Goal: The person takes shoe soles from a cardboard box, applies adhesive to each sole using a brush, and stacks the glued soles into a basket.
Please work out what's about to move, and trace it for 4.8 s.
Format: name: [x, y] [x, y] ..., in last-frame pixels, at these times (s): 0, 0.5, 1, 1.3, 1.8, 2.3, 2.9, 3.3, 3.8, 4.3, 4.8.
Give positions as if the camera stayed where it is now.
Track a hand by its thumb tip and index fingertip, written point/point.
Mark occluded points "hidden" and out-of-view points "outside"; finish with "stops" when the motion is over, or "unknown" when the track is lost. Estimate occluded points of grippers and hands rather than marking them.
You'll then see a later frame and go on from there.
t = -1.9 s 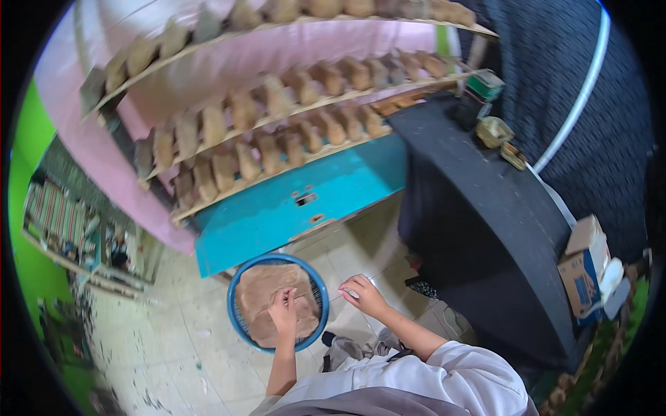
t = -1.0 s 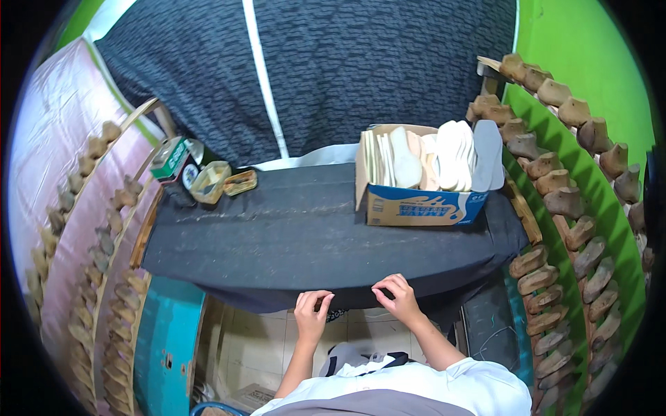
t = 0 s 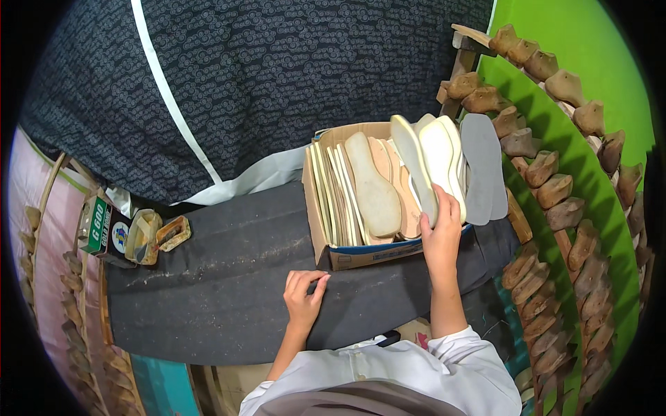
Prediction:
cream and tan shoe sole: [415, 170] [383, 161] [228, 305] [201, 312] [171, 300] [170, 295] [171, 294] [180, 296] stops
glue brush with dark red handle: [174, 233] [174, 233] [174, 233] [174, 233] [174, 233] [178, 239] [174, 260] [158, 299] [157, 286] [157, 294] [159, 287]
left hand: [326, 277]/[322, 276] [310, 298]/[306, 297] [220, 322]/[236, 285] [188, 325]/[211, 302] [160, 308]/[185, 296] [162, 302]/[184, 291] [164, 305]/[192, 296] [175, 308]/[201, 297] stops
right hand: [426, 213]/[439, 188] [421, 235]/[428, 214] [294, 331]/[279, 328] [262, 335]/[256, 329] [174, 259]/[167, 233] [182, 251]/[170, 241] [178, 271]/[165, 263] [163, 315]/[158, 307] [162, 304]/[156, 295] [163, 304]/[155, 299] [166, 311]/[161, 304]

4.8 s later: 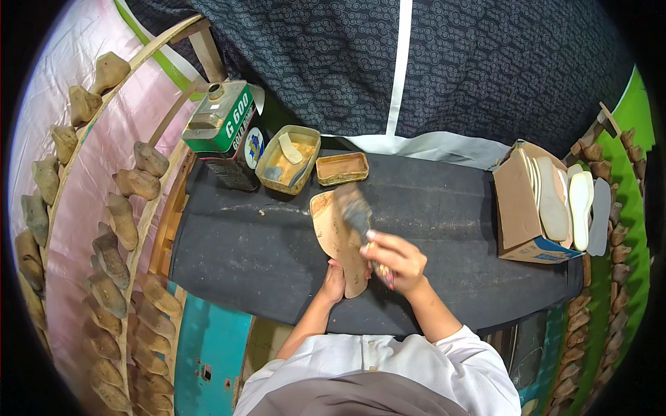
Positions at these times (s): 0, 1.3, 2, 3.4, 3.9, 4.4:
glue brush with dark red handle: [364, 232] [370, 225] [367, 237] [389, 215] [394, 212] [396, 225]
right hand: [368, 265]/[365, 256] [378, 263]/[369, 247] [377, 267]/[373, 253] [390, 219]/[397, 209] [395, 218]/[401, 208] [396, 228]/[402, 221]

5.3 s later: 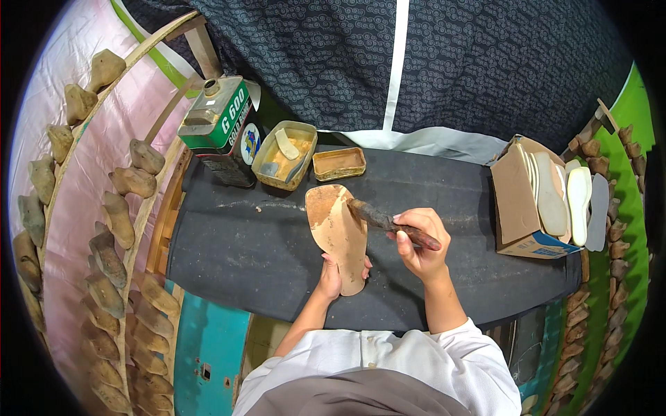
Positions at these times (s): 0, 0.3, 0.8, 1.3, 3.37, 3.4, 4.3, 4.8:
cream and tan shoe sole: [342, 239] [340, 239] [343, 240] [339, 238] [399, 228] [397, 229] [399, 229] [393, 230]
glue brush with dark red handle: [393, 225] [390, 246] [371, 223] [342, 272] [444, 254] [442, 254] [447, 233] [455, 229]
left hand: [322, 253]/[363, 252] [320, 252]/[361, 250] [321, 259]/[362, 248] [324, 258]/[353, 246] [383, 241]/[401, 232] [379, 241]/[398, 231] [382, 241]/[410, 235] [375, 241]/[407, 237]
right hand: [398, 230]/[402, 222] [391, 242]/[394, 237] [372, 246]/[376, 232] [353, 284]/[349, 276] [446, 254]/[449, 244] [443, 255]/[446, 245] [448, 233]/[454, 221] [455, 230]/[460, 220]

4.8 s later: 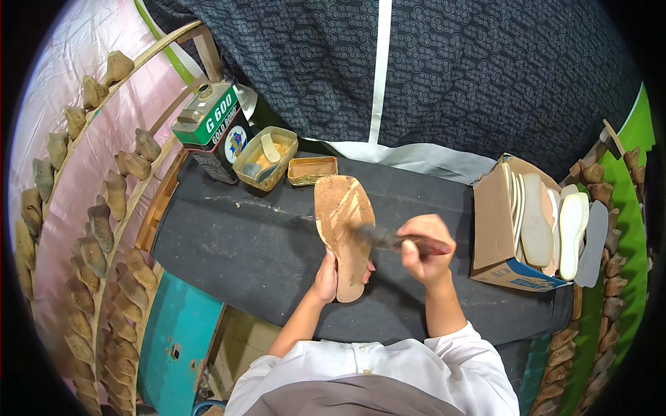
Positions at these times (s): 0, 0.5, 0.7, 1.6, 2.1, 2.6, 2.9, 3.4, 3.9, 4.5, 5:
cream and tan shoe sole: [348, 237] [338, 233] [337, 231] [309, 215] [300, 217] [292, 216] [288, 217] [280, 219] stops
glue brush with dark red handle: [396, 241] [386, 259] [391, 245] [367, 278] [368, 279] [365, 280] [359, 290] [359, 291] [373, 275] [366, 289] [380, 269]
left hand: [326, 246]/[364, 247] [317, 244]/[358, 242] [317, 243]/[358, 237] [294, 231]/[344, 216] [283, 234]/[330, 212] [276, 233]/[312, 206] [273, 232]/[307, 205] [261, 234]/[291, 204] [258, 234]/[286, 204] [256, 235]/[281, 205] [262, 235]/[289, 207]
right hand: [398, 243]/[403, 232] [382, 263]/[386, 254] [386, 259]/[393, 249] [363, 291]/[369, 277] [366, 290]/[369, 276] [363, 291]/[368, 274] [359, 298]/[363, 284] [360, 298]/[362, 284] [367, 281]/[372, 271] [366, 288]/[368, 280] [373, 275]/[377, 263]

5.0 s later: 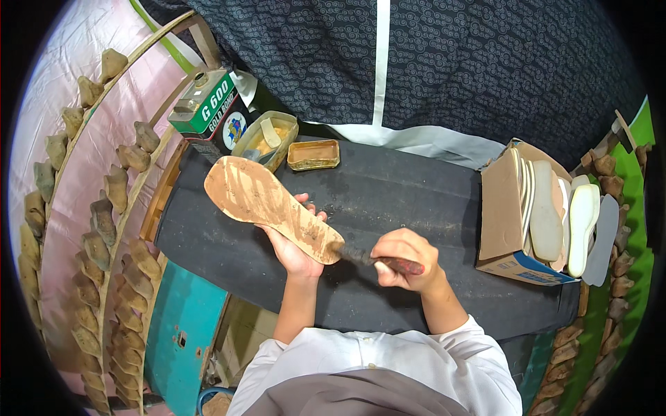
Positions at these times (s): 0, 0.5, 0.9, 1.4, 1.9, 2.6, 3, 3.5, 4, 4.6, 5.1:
cream and tan shoe sole: [275, 208] [299, 208] [338, 209] [329, 209] [320, 209] [302, 209] [288, 206] [285, 229] [273, 249] [280, 248] [249, 276]
glue brush with dark red handle: [377, 260] [389, 261] [404, 239] [387, 252] [393, 240] [358, 263] [354, 270] [373, 196] [319, 156] stops
left hand: [257, 223]/[285, 194] [278, 219]/[311, 194] [314, 219]/[352, 209] [304, 218]/[344, 209] [299, 222]/[334, 207] [283, 220]/[317, 202] [267, 218]/[299, 196] [261, 239]/[299, 226] [250, 262]/[288, 245] [265, 264]/[293, 241] [255, 298]/[246, 278]
right hand: [369, 266]/[373, 254] [389, 262]/[389, 255] [399, 242]/[407, 233] [384, 253]/[388, 246] [394, 245]/[394, 235] [357, 263]/[360, 255] [351, 272]/[355, 259] [374, 204]/[375, 193] [329, 160]/[323, 149] [331, 228]/[335, 186] [293, 307]/[284, 267]

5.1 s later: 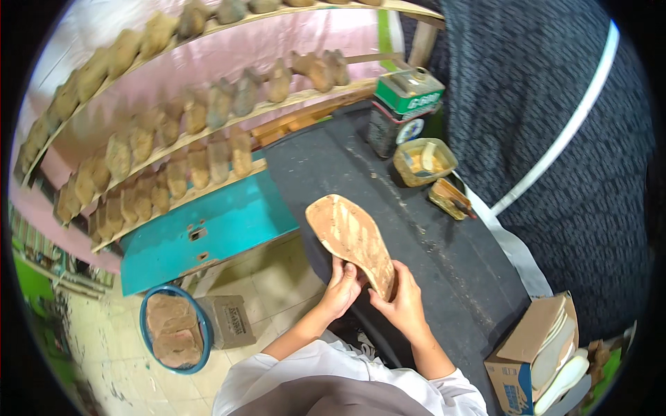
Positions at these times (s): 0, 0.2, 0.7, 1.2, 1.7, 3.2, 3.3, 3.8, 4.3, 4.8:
cream and tan shoe sole: [358, 244] [335, 248] [202, 298] [174, 321] [159, 314] [204, 323] [203, 321] [198, 322] [196, 325] [186, 326]
left hand: [349, 264]/[347, 243] [308, 275]/[316, 269] [174, 334]/[179, 335] [161, 365]/[164, 365] [178, 331]/[178, 328] [208, 343]/[193, 338] [209, 342]/[193, 335] [210, 342]/[192, 331] [207, 339]/[193, 333] [198, 348]/[192, 346]
right hand: [371, 294]/[394, 261] [347, 297]/[367, 270] [228, 332]/[225, 308] [196, 330]/[185, 311] [180, 329]/[175, 311] [211, 307]/[211, 299] [211, 306]/[209, 296] [206, 309]/[192, 297] [204, 319]/[198, 315] [203, 326]/[201, 323]

